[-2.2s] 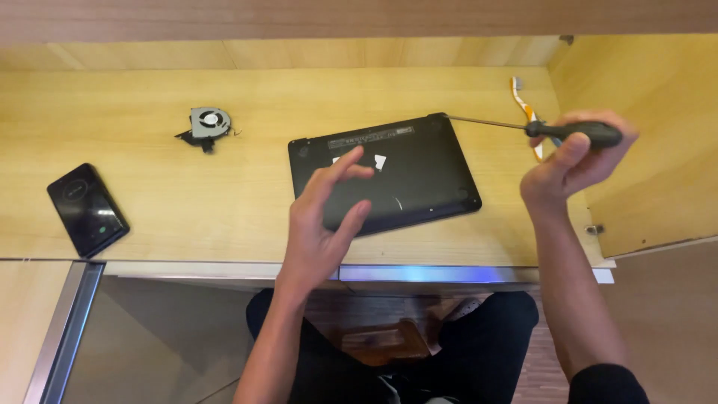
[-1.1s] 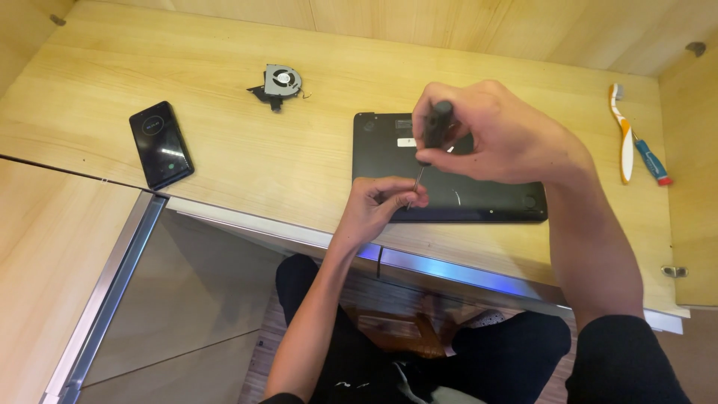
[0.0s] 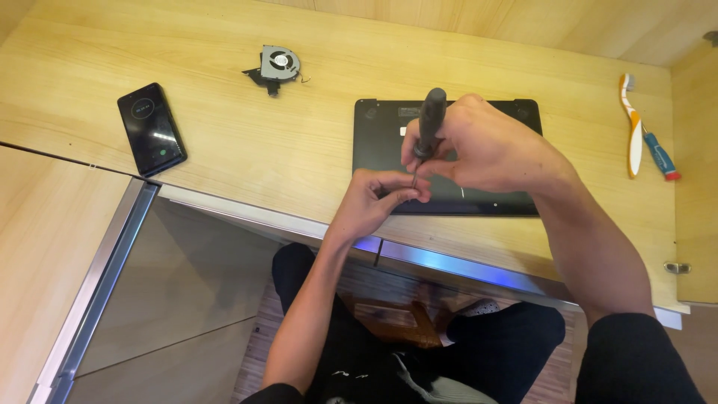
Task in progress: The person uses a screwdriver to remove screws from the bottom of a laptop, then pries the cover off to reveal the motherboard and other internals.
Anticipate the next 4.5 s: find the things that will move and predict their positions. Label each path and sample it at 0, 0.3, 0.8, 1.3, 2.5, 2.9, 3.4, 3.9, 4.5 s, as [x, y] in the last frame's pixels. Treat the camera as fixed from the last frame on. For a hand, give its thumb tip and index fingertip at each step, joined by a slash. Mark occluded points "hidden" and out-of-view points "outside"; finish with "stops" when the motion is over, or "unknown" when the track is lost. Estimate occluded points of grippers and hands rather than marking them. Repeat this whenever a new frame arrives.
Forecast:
black-handled screwdriver: [424, 147] [420, 145] [421, 135] [444, 150] [558, 204] [545, 223] [545, 200] [557, 208] [553, 212]
black laptop bottom cover: [449, 158] [449, 158] [449, 158] [449, 158] [446, 182] stops
left hand: [424, 198]/[432, 188] [435, 202]/[418, 189] [422, 195]/[430, 183] [437, 205]/[423, 184] [457, 168]/[463, 126] [501, 245]/[517, 248] [505, 245]/[507, 233] [507, 255]/[502, 238] [511, 258]/[514, 232]
right hand: [412, 173]/[415, 166] [418, 175]/[420, 162] [413, 166]/[407, 158] [424, 179]/[425, 163] [528, 218]/[532, 212] [516, 234]/[516, 231] [504, 228]/[509, 220] [503, 225]/[515, 203] [518, 230]/[521, 212]

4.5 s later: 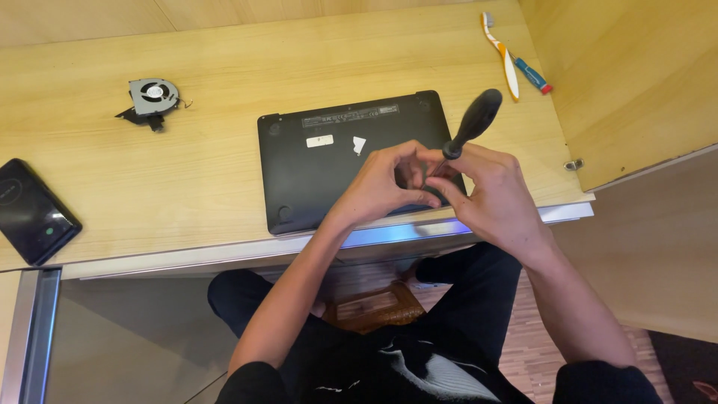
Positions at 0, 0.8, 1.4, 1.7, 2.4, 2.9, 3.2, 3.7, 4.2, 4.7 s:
black-handled screwdriver: [452, 149] [511, 145] [502, 147] [498, 143] [508, 133] [503, 149] [514, 141] [530, 149] [515, 158] [521, 148]
left hand: [435, 205]/[429, 181] [484, 185]/[494, 174] [481, 184]/[492, 177] [483, 186]/[489, 179] [488, 182]/[488, 179] [475, 178]/[495, 182] [481, 180]/[493, 185] [495, 189]/[490, 189] [472, 182]/[499, 178] [484, 185]/[488, 182]
right hand: [428, 177]/[423, 159] [493, 155]/[491, 155] [481, 161]/[485, 160] [479, 162]/[474, 157] [515, 115]/[533, 104] [520, 142]/[520, 147] [545, 134]/[570, 146] [524, 135]/[581, 128] [553, 136]/[545, 158] [526, 154]/[583, 145]

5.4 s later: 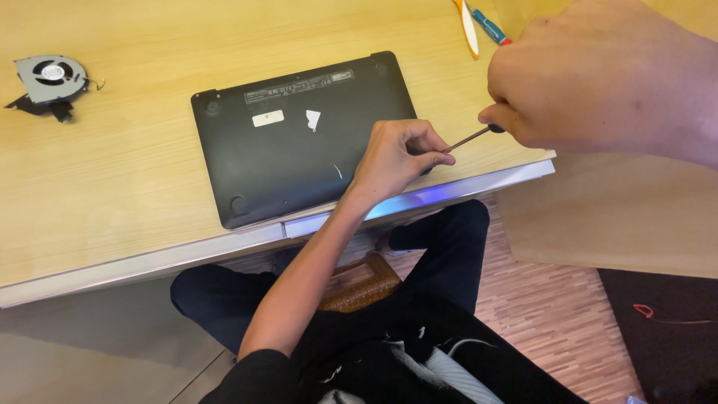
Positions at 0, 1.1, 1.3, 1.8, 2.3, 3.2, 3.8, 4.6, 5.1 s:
black-handled screwdriver: [496, 126] [476, 118] [479, 124] [469, 122] [465, 120] outside outside outside outside
left hand: [457, 162]/[446, 160] [443, 158]/[454, 164] [444, 160]/[456, 157] [455, 162]/[447, 161] [445, 156]/[468, 140] [414, 33]/[420, 28] [394, 27]/[404, 25] [402, 35]/[393, 38] [230, 65]/[237, 60]
right hand: [495, 110]/[567, 112] [498, 113]/[509, 89] [469, 110]/[545, 106] [517, 79]/[512, 103] [524, 85]/[561, 110] outside outside [393, 11]/[396, 14] [206, 28]/[199, 31]

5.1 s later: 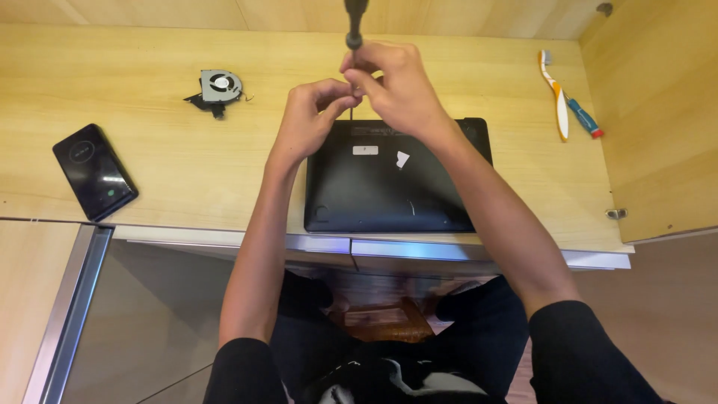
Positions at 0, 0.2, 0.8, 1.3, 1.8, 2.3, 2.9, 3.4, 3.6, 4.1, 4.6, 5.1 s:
black-handled screwdriver: [355, 42] [316, 51] [328, 61] [320, 65] [319, 64] [325, 65] [359, 60] [355, 61] [337, 53] [289, 38] [304, 38] [297, 42]
left hand: [357, 99]/[363, 97] [330, 102]/[336, 99] [331, 106]/[336, 103] [330, 105]/[332, 106] [334, 106]/[326, 110] [337, 112]/[338, 112] [339, 113]/[345, 102] [341, 109]/[343, 96] [338, 105]/[336, 94] [317, 93]/[303, 87] [324, 97]/[311, 92] [322, 100]/[320, 96]
right hand: [354, 71]/[349, 73] [321, 78]/[318, 82] [323, 83]/[318, 84] [320, 89]/[319, 91] [319, 93]/[316, 96] [325, 98]/[318, 98] [331, 88]/[325, 68] [331, 89]/[328, 76] [323, 91]/[321, 70] [331, 93]/[320, 87] [300, 74]/[298, 62] [292, 71]/[293, 76]

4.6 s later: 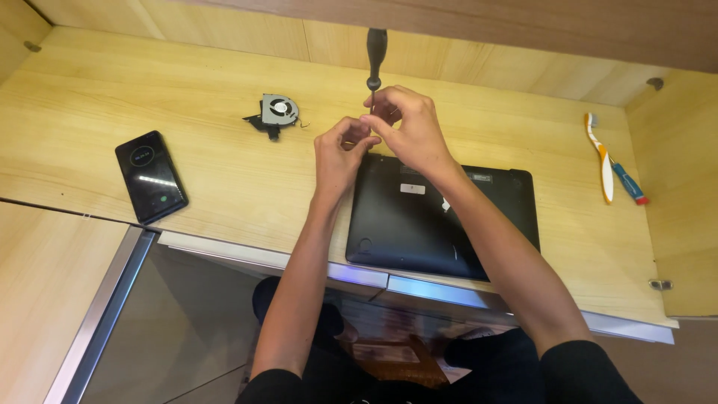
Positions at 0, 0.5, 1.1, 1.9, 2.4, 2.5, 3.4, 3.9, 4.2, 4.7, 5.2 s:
black-handled screwdriver: [374, 83] [364, 86] [372, 98] [371, 101] [358, 102] [354, 104] [350, 97] [354, 100] [365, 113] [538, 136] [545, 143]
left hand: [381, 137]/[369, 131] [378, 139]/[377, 136] [374, 143]/[382, 135] [383, 144]/[372, 150] [384, 144]/[368, 154] [385, 144]/[369, 154] [378, 139]/[382, 137] [384, 143]/[379, 142] [391, 145]/[373, 148] [442, 166]/[443, 155] [468, 157]/[452, 164]
right hand: [366, 116]/[367, 105] [359, 112]/[359, 116] [373, 122]/[372, 125] [360, 124]/[354, 123] [372, 83]/[399, 84] [381, 86]/[404, 80] [397, 79]/[380, 93] [393, 79]/[405, 76] [427, 86]/[413, 98] [540, 137]/[539, 128] [523, 147]/[523, 144]

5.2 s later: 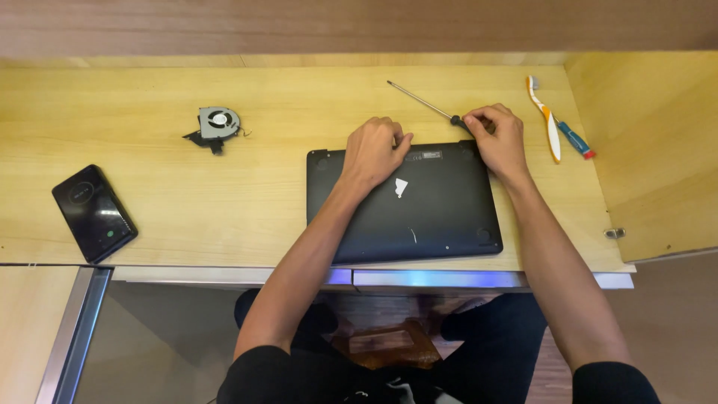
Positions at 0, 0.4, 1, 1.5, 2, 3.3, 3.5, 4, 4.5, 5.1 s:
black-handled screwdriver: [454, 120] [482, 138] [482, 138] [482, 138] [482, 138] [443, 160] [439, 160] [435, 145] [461, 128] [458, 143]
black laptop bottom cover: [402, 202] [402, 202] [403, 200] [420, 191] [415, 137] [133, 137] [174, 138] [218, 139] [242, 145] [243, 136]
left hand: [411, 140]/[397, 149] [416, 140]/[402, 145] [479, 139]/[462, 148] [501, 118]/[482, 135] [425, 25]/[422, 44] outside/[4, 151] [51, 158]/[78, 138] [120, 130]/[133, 99] [155, 129]/[139, 115] [141, 137]/[131, 121]
right hand: [467, 120]/[466, 118] [481, 109]/[469, 116] [503, 104]/[485, 116] [510, 103]/[505, 126] [479, 118]/[477, 128] [453, 133]/[452, 134] [450, 132]/[450, 133] [452, 138]/[449, 131] [473, 125]/[472, 118] [475, 135]/[474, 128]

